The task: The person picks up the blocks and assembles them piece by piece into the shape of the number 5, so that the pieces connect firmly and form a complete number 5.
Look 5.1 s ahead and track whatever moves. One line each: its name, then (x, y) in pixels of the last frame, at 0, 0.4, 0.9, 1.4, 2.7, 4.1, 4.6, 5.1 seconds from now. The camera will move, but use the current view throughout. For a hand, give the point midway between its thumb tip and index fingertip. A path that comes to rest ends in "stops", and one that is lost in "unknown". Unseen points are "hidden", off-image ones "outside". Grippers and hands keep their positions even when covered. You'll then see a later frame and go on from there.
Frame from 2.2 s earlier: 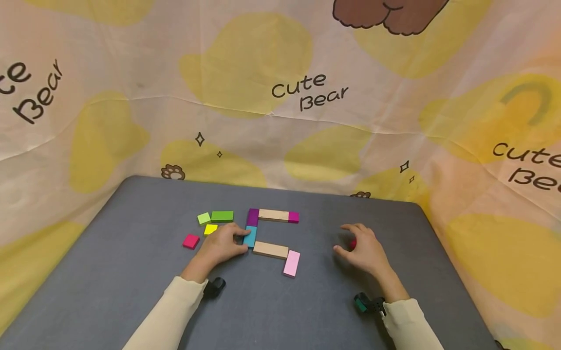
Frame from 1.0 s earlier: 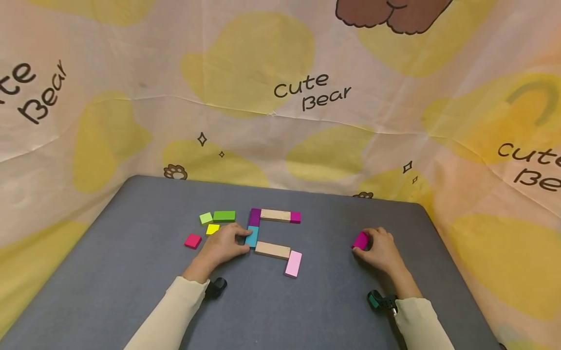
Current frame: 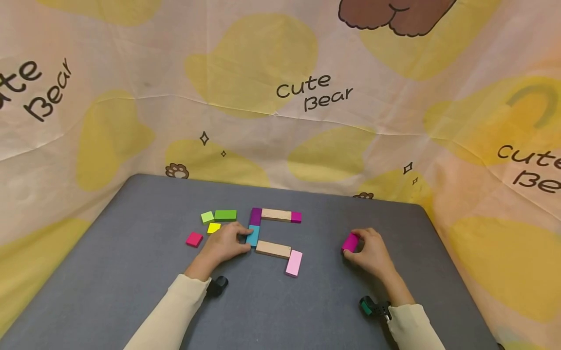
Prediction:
magenta rectangular block: (351, 243) (338, 246) (319, 259) (297, 274) (283, 289) stops
left hand: (247, 239) (248, 239) (247, 238) (248, 238) (248, 238) (229, 215) stops
right hand: (346, 243) (333, 246) (313, 258) (291, 277) (278, 290) stops

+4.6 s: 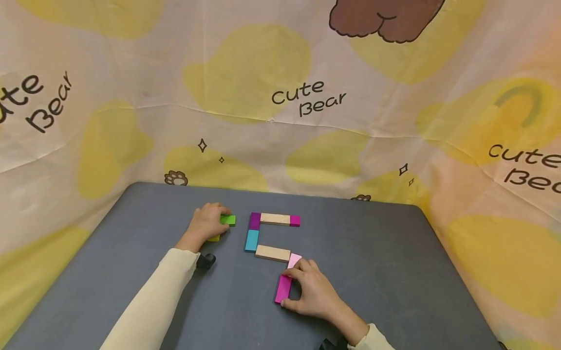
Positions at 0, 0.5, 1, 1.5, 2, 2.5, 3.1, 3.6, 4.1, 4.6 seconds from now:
green rectangular block: (226, 221) (225, 218) (229, 217) (230, 240) (242, 269) (252, 290) (261, 296) stops
left hand: (226, 220) (224, 218) (229, 217) (231, 241) (243, 270) (253, 293) (263, 300) (264, 299) (256, 283) (223, 258)

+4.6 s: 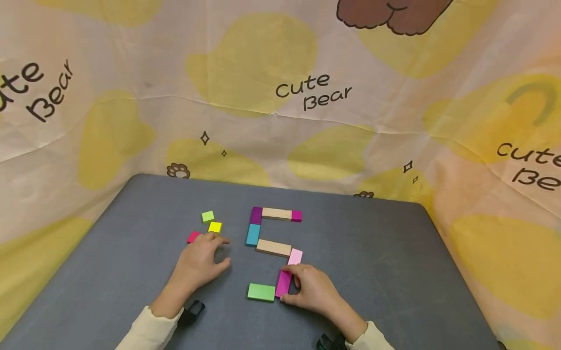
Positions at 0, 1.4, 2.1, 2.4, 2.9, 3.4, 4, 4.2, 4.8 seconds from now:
red square block: (194, 236) (195, 237) (196, 242) (205, 251) (223, 265) (237, 275) (241, 278) stops
left hand: (224, 252) (191, 239) (192, 244) (201, 252) (219, 268) (232, 278) (239, 282) stops

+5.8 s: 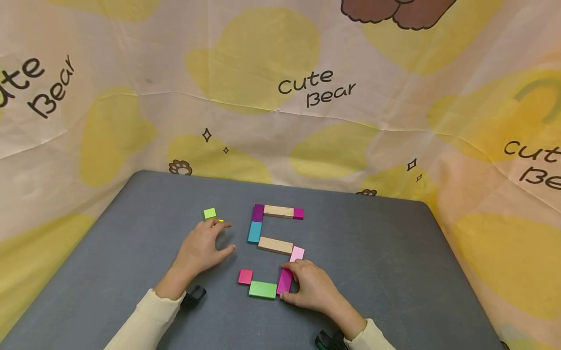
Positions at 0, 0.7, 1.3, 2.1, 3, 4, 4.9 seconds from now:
yellow square block: (220, 222) (217, 225) (217, 225) (221, 235) (231, 260) (235, 265) (235, 266)
left hand: (228, 237) (217, 225) (215, 226) (218, 237) (230, 264) (234, 268) (220, 229)

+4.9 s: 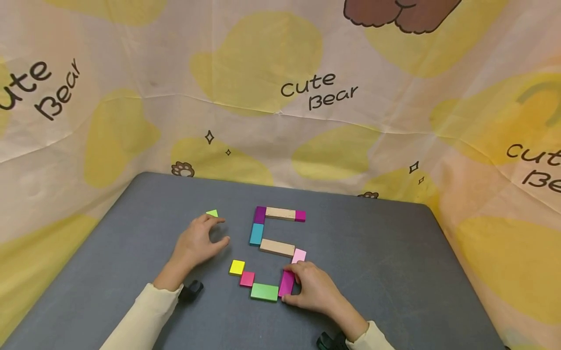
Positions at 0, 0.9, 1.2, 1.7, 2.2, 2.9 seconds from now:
light green square block: (212, 214) (211, 215) (212, 215) (223, 232) (229, 248) (233, 253)
left hand: (222, 231) (208, 216) (208, 217) (219, 233) (225, 250) (229, 255)

